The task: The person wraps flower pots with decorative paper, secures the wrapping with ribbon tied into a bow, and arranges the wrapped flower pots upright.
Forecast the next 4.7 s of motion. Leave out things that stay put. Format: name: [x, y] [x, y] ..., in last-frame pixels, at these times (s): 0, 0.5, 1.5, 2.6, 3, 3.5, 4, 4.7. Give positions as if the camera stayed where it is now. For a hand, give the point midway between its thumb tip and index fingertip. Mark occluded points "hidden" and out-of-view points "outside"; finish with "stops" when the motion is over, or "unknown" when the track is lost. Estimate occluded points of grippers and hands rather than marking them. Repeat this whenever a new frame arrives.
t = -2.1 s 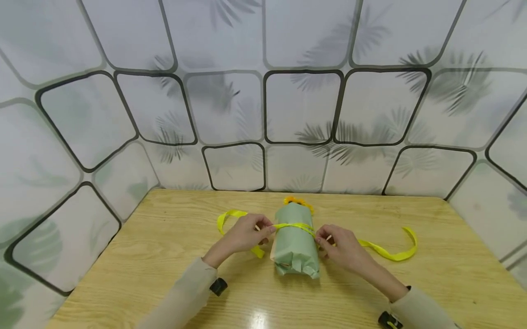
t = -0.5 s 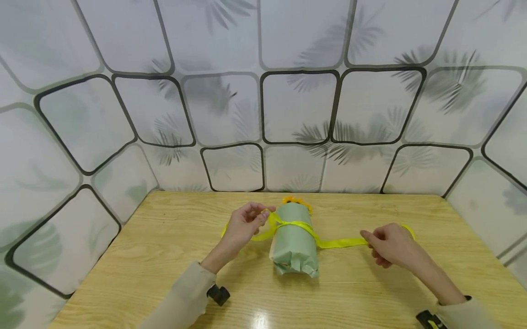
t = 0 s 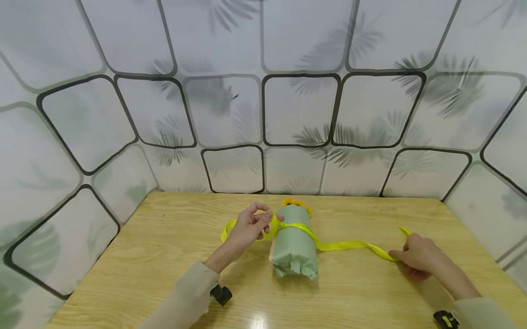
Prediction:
yellow ribbon: [295, 226] [295, 226] [295, 225] [293, 225] [279, 223] [280, 223] [281, 222] [284, 223]
left hand: [272, 213] [273, 211] [278, 218] [275, 219] [275, 215] [276, 219] [271, 218] [279, 221]
right hand: [397, 258] [392, 216] unknown

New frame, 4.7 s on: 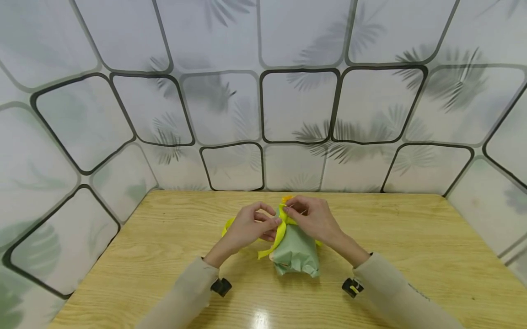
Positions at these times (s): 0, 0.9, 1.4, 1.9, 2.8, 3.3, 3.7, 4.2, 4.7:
left hand: [279, 219] [281, 216] [276, 216] [274, 213] [274, 210] [272, 206] [270, 212] stops
right hand: [284, 209] [286, 229] [303, 231] [310, 236] [325, 247] [336, 254] [348, 259] [365, 257] [378, 250]

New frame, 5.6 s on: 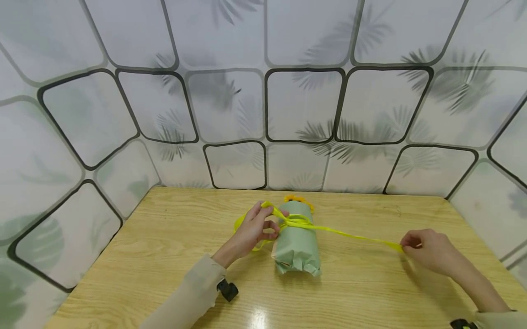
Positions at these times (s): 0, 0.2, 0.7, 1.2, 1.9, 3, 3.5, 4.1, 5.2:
left hand: [272, 210] [272, 210] [273, 209] [276, 207] [284, 208] [295, 212] [293, 212] [290, 211] [288, 213]
right hand: [400, 247] [394, 244] [314, 229] [304, 232] [309, 230] [302, 216] [302, 212] [298, 224] [308, 210]

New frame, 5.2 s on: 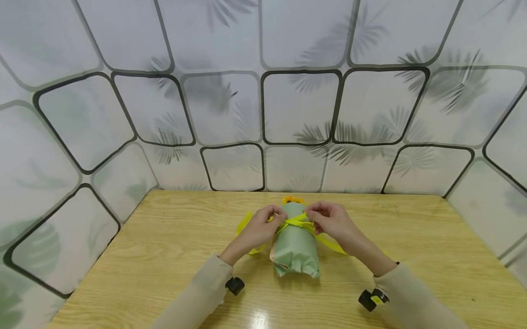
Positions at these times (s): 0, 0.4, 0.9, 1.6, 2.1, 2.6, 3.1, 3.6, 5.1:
left hand: [286, 215] [279, 214] [277, 211] [273, 206] [277, 208] [278, 216] [277, 212] [276, 223] [269, 223]
right hand: [305, 213] [307, 219] [310, 211] [312, 206] [313, 203] [323, 212] [326, 203] [331, 212] [319, 220]

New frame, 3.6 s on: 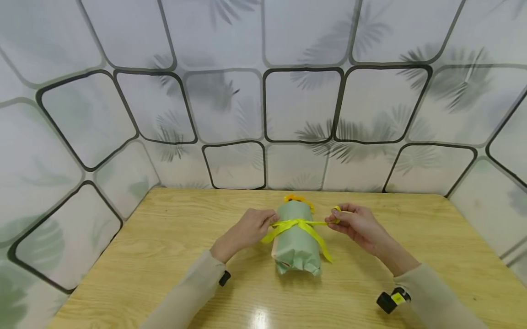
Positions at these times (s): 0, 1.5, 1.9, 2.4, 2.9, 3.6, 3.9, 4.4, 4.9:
flower pot wrapped in green paper: [296, 239] [296, 239] [296, 239] [295, 239] [295, 233] [296, 203] [295, 205] [291, 205] [291, 208]
left hand: [277, 221] [270, 221] [278, 232] [283, 236] [281, 227] [283, 207] stops
right hand: [332, 210] [320, 218] [314, 227] [307, 237] [307, 230] [307, 207] [305, 207] [302, 209] [302, 214]

